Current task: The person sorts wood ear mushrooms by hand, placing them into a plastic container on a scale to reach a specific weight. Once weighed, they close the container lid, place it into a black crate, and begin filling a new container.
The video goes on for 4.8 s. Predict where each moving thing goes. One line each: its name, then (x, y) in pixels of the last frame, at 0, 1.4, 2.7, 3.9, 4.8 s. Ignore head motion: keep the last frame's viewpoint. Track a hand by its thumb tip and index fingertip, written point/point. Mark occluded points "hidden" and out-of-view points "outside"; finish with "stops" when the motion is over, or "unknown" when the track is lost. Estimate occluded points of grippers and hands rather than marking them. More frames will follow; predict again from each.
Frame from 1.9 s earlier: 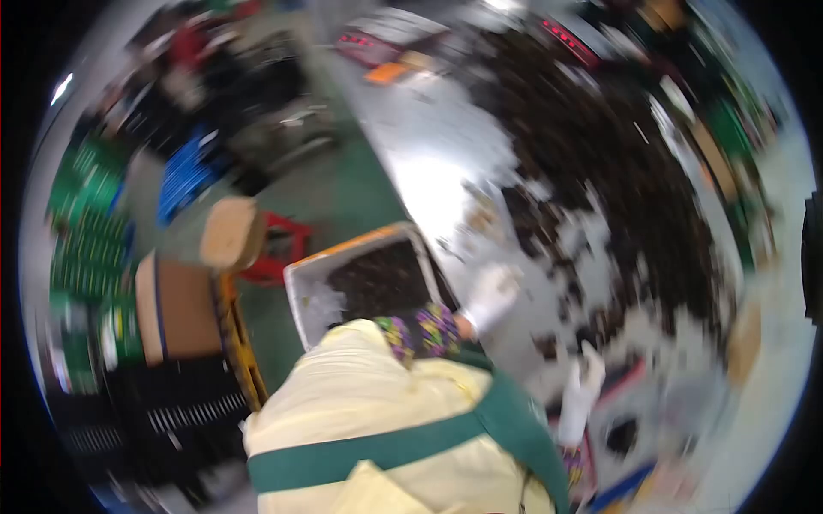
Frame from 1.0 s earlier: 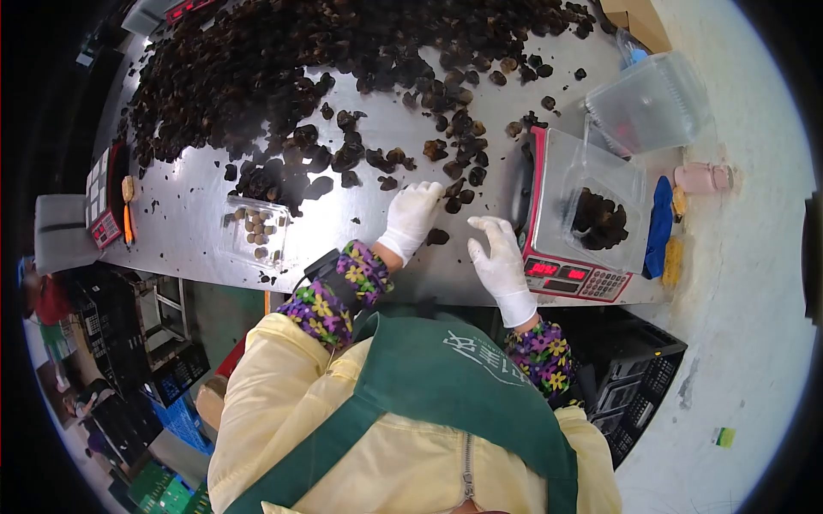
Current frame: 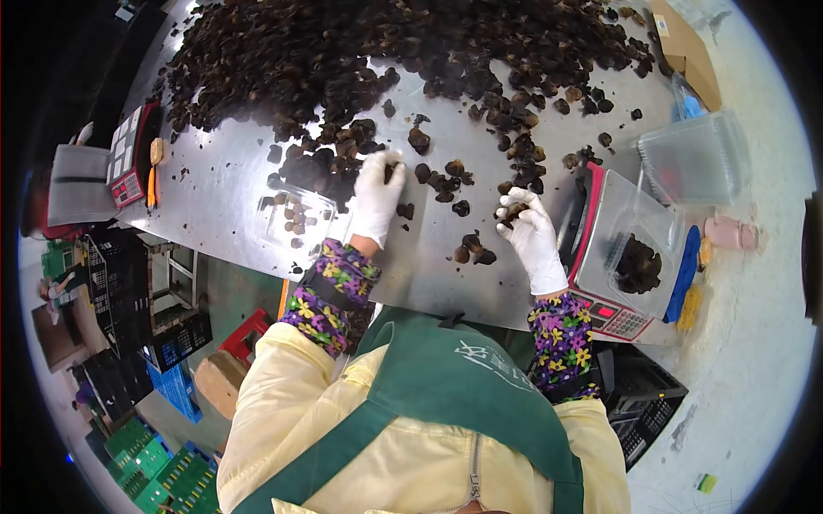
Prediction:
handful of dark wood ear mushrooms: hidden hidden hidden (525, 178) (554, 194)
left hand: (400, 167)/(396, 154) (434, 178)/(433, 172) (597, 259)/(615, 241) (534, 187)/(534, 172) (559, 166)/(572, 177)
right hand: (523, 201)/(515, 197) (517, 209)/(525, 202) (646, 294)/(669, 266) (635, 300)/(643, 282) (663, 311)/(669, 299)

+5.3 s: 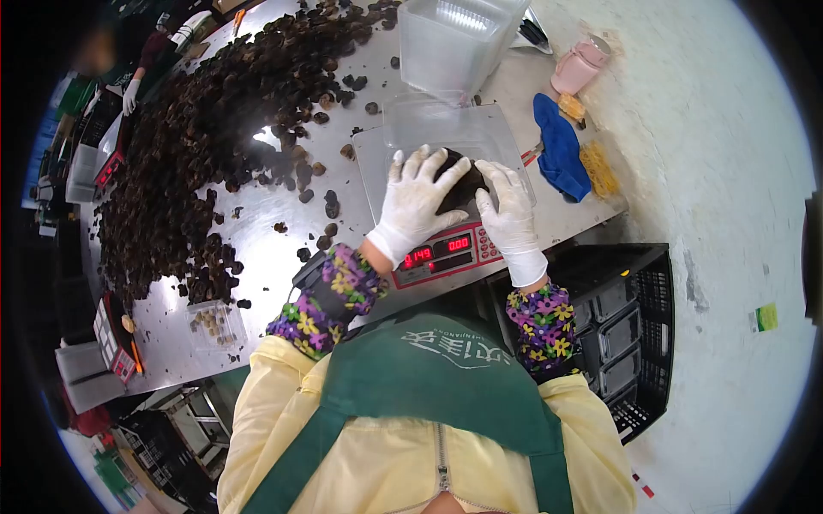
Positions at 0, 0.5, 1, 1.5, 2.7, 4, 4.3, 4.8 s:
clear plastic clamshell container: (444, 164) (444, 164) (444, 164) (444, 164) (439, 193) (628, 336) (612, 334) hidden
handful of dark wood ear mushrooms: (453, 177) (434, 184) (434, 184) (434, 184) hidden hidden hidden hidden
left hand: (461, 211)/(466, 161) (436, 213)/(423, 159) (387, 194)/(377, 175) (403, 207)/(402, 197) (402, 225)/(400, 213) (357, 183)/(352, 173) (306, 210)/(294, 200) (166, 366)/(166, 373)
right hand: (483, 190)/(483, 163) (457, 203)/(460, 166) (514, 208)/(516, 188) (514, 202)/(514, 183) (493, 211)/(489, 207) (643, 350)/(641, 347) (624, 313)/(642, 306) (261, 303)/(244, 259)

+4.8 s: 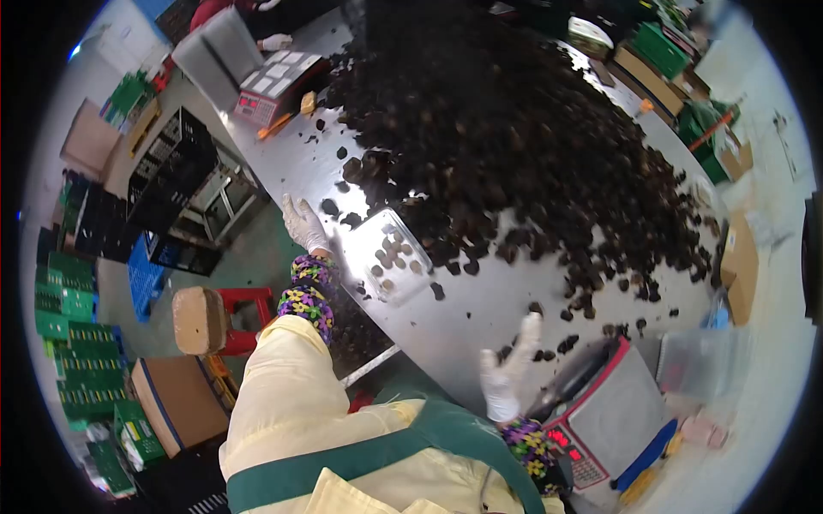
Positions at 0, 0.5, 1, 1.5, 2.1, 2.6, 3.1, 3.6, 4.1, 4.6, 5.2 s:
left hand: (305, 194)/(293, 192) (327, 173)/(317, 169) stops
right hand: (482, 348)/(526, 319) (435, 321)/(458, 286) (437, 322)/(460, 287) (438, 321)/(460, 287) (439, 320)/(459, 286) (439, 319)/(459, 285) (438, 318)/(459, 285) (440, 315)/(460, 282) (494, 333)/(502, 314) (525, 395)/(536, 379) (533, 393)/(544, 378)

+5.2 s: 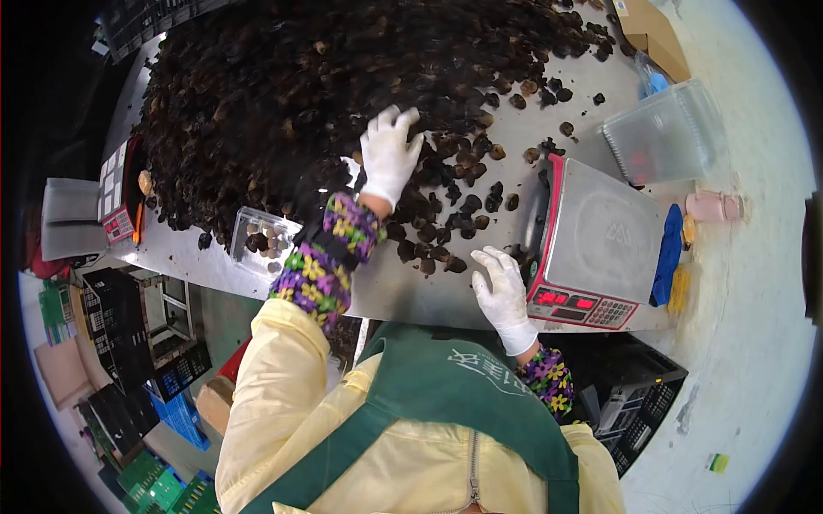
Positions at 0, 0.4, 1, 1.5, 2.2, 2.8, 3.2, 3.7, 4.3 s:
left hand: (420, 135)/(414, 114) (400, 160)/(401, 150) (403, 148)/(401, 142) (385, 203)/(396, 195) (335, 283)/(322, 261) (377, 225)/(367, 212) (365, 217)/(365, 208) (303, 338)/(298, 330) (411, 279)/(408, 255)
right hand: (478, 276)/(477, 253) (482, 219)/(481, 205) (447, 145)/(457, 136) (397, 217)/(393, 196) (402, 226)/(392, 181) (463, 237)/(462, 224) (451, 233)/(449, 217) (423, 215)/(424, 209) (418, 279)/(417, 277)

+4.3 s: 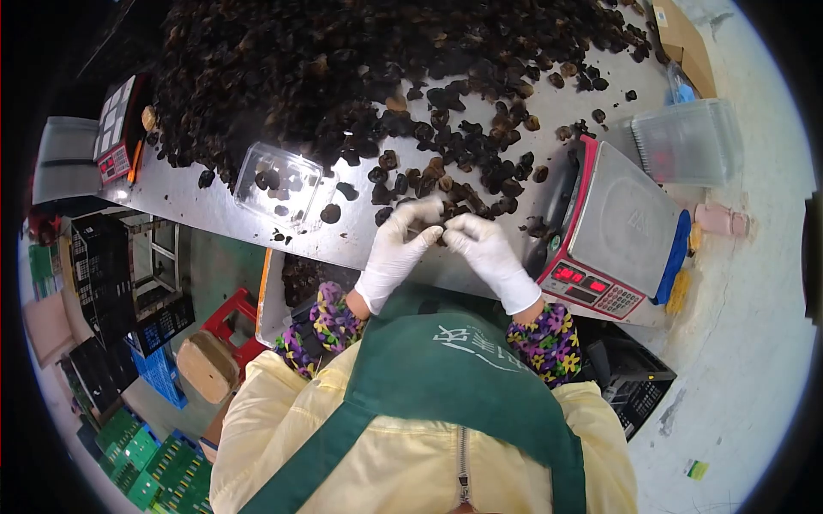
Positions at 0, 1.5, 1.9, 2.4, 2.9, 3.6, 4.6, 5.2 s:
clear plastic clamshell container: hidden hidden hidden hidden hidden hidden (717, 261) (636, 225)
handful of dark wood ear mushrooms: hidden hidden hidden hidden hidden (407, 203) (396, 202) (625, 228)
left hand: (437, 234)/(437, 209) (451, 197)/(449, 187) (440, 202)/(442, 185) (408, 257)/(412, 248) (342, 282)/(327, 258) (421, 212)/(421, 194) (417, 198)/(409, 188) (623, 265)/(637, 239)
right hand: (444, 235)/(441, 233) (496, 184)/(494, 181) (454, 195)/(451, 191) (444, 253)/(444, 241) (457, 230)/(456, 193) (619, 203)/(623, 191) (723, 232)/(728, 224) (600, 285)/(614, 275)

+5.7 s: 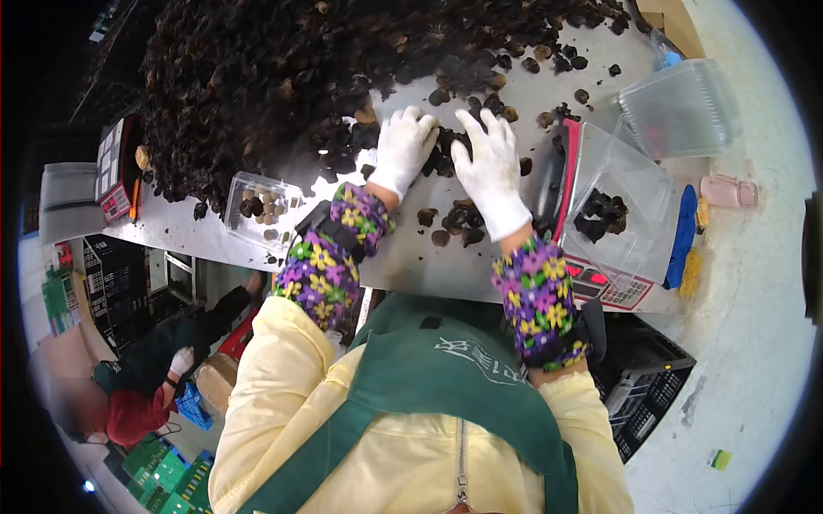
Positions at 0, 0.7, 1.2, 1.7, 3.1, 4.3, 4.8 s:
left hand: (432, 132)/(435, 124) (435, 187)/(434, 166) (405, 215)/(406, 175) (405, 211)/(403, 166) (400, 152)/(398, 136) (615, 236)/(637, 204) (505, 174)/(504, 165)
right hand: (458, 144)/(463, 113) (469, 185)/(473, 164) (451, 246)/(453, 196) (453, 241)/(456, 208) (648, 218)/(643, 211) (668, 291)/(670, 282) (671, 272)/(669, 264)

